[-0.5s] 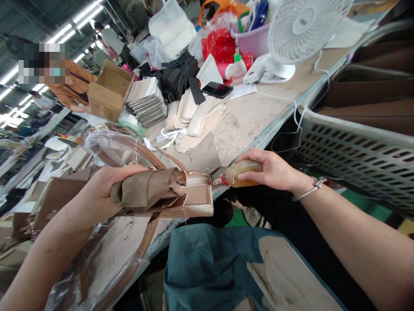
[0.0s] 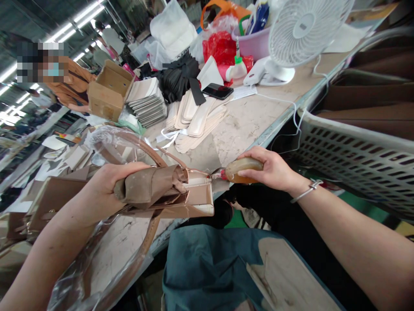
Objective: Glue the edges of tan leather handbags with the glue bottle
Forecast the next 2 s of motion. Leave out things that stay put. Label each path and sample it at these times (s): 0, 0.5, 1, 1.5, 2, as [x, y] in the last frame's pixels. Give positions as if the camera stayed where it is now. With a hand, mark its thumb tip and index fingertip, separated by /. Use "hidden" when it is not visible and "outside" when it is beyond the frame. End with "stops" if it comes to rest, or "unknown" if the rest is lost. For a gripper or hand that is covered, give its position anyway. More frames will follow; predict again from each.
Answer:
glue bottle with red cap: [242, 171] [242, 173] [240, 174] [243, 177] [244, 184]
right hand: [239, 173]/[238, 163] [240, 174]/[237, 166] [238, 177]/[235, 167] [241, 180]/[237, 170] [243, 188]/[238, 176]

